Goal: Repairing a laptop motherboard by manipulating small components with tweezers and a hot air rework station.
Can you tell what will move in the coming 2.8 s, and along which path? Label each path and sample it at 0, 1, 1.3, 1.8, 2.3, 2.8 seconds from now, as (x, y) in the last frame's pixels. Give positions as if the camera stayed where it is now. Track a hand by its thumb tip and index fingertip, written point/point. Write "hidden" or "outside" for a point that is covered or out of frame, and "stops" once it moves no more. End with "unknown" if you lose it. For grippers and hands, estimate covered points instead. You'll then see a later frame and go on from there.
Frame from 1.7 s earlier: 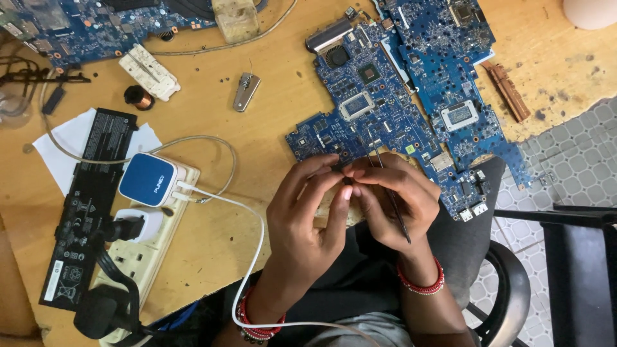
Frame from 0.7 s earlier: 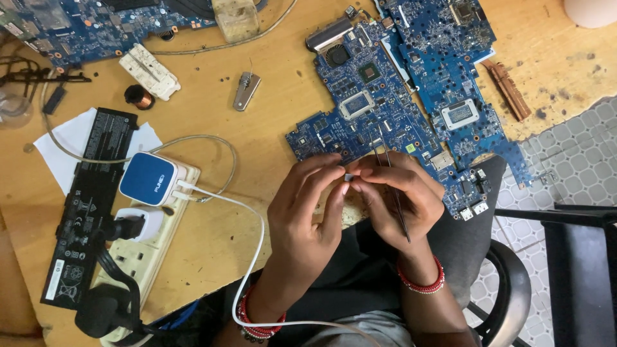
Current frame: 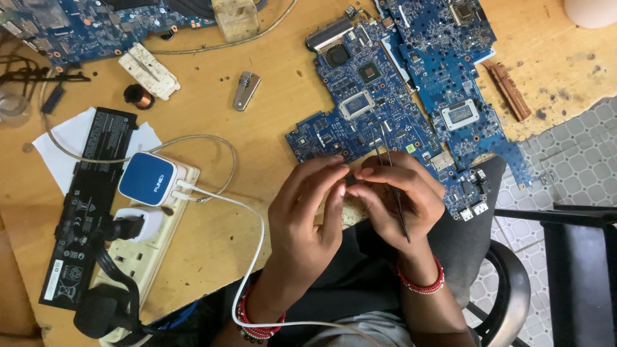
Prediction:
black metal tweezers: (395, 197) (387, 202) (389, 201) (376, 208) (355, 170) (321, 144)
tiny dark chip: (350, 179) (344, 190) (342, 188) (334, 197) hidden hidden
left hand: (340, 183)/(348, 165) (335, 184)/(342, 186) (334, 186)/(340, 186) (323, 192)/(330, 192) (329, 234)/(320, 246) (350, 234)/(339, 242)
right hand: (351, 185)/(362, 174) (346, 194)/(352, 188) (349, 189)/(353, 186) (332, 199)/(340, 194) (323, 149)/(314, 145) (307, 140)/(291, 135)

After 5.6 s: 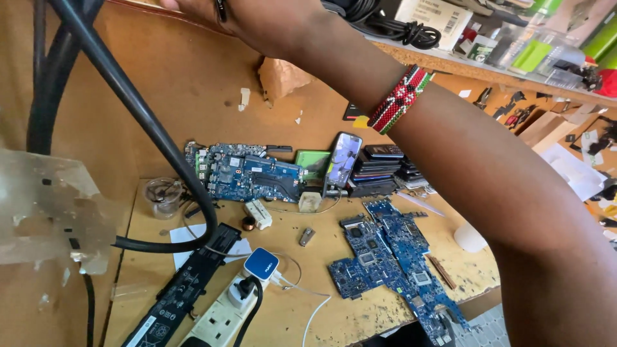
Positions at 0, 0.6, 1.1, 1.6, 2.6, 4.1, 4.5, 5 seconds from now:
black metal tweezers: hidden hidden hidden (385, 192) hidden (378, 281) stops

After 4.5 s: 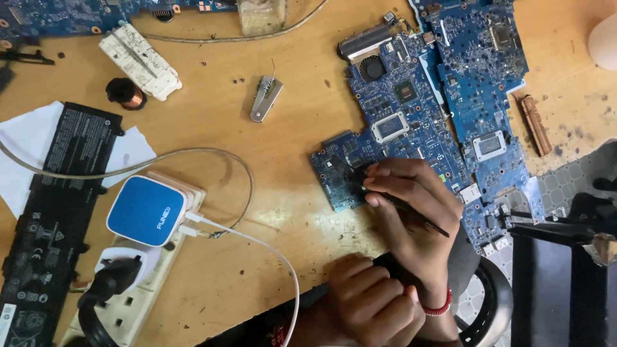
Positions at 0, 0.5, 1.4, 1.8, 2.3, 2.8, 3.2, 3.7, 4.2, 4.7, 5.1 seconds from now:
black metal tweezers: (403, 204) (401, 205) (399, 204) (399, 201) (400, 200) (424, 202) (452, 192) (457, 185) (458, 183) (459, 183) (432, 190)
right hand: (370, 193)/(365, 188) (369, 192)/(364, 190) (367, 192)/(362, 191) (367, 191)/(363, 191) (368, 191)/(364, 188) (397, 189)/(395, 186) (446, 189)/(441, 180) (460, 186)/(456, 177) (463, 183)/(457, 175) (460, 183)/(457, 175) (409, 179)/(408, 177)

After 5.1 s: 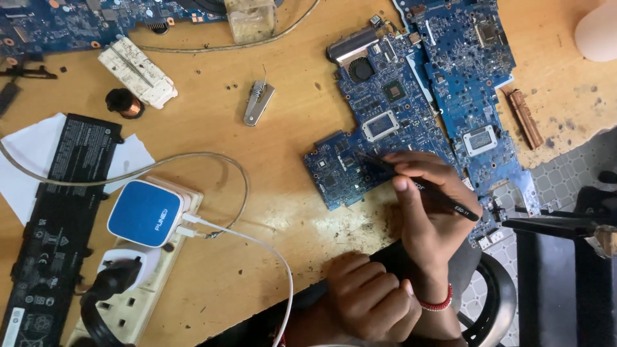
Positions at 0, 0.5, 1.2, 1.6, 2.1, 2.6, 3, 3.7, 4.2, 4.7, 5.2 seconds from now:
black metal tweezers: (419, 185) (409, 181) (406, 182) (404, 185) (401, 189) (399, 195) (399, 198) (400, 198) (396, 194) stops
right hand: (396, 174)/(396, 173) (383, 165)/(382, 165) (378, 166)/(378, 167) (378, 169)/(378, 167) (373, 175)/(373, 172) (374, 178)/(370, 174) (378, 178)/(359, 176) (377, 186)/(364, 175) (380, 188)/(367, 181) (380, 188)/(366, 174) (390, 183)/(364, 167)

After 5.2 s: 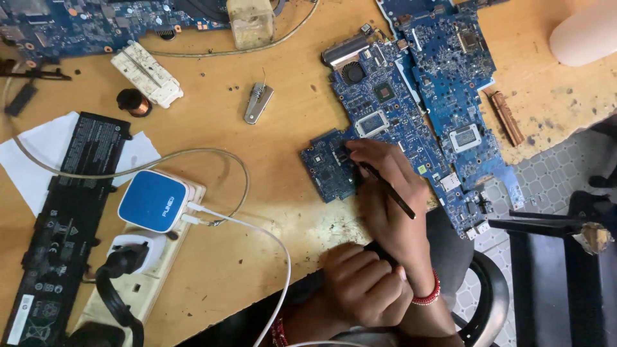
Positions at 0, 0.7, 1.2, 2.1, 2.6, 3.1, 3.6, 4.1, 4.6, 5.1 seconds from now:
black metal tweezers: (381, 181) (399, 185) (454, 189) (443, 184) (422, 201) (414, 212) (410, 206) (402, 212) (411, 225) (414, 218)
left hand: (399, 265)/(373, 298) (407, 276)/(382, 307) (422, 317)/(391, 308) (416, 256)/(420, 232) (375, 223)/(381, 199) (379, 228)/(370, 176) (385, 232)/(372, 179) (370, 228)/(353, 177) (374, 239)/(363, 195) (384, 244)/(370, 199)
right hand: (377, 174)/(353, 159) (390, 180)/(370, 166) (419, 183)/(404, 166) (424, 179)/(419, 165) (396, 188)/(388, 182) (393, 204)/(376, 182) (389, 199)/(380, 187) (380, 204)/(366, 197) (388, 211)/(373, 213) (395, 206)/(380, 204)

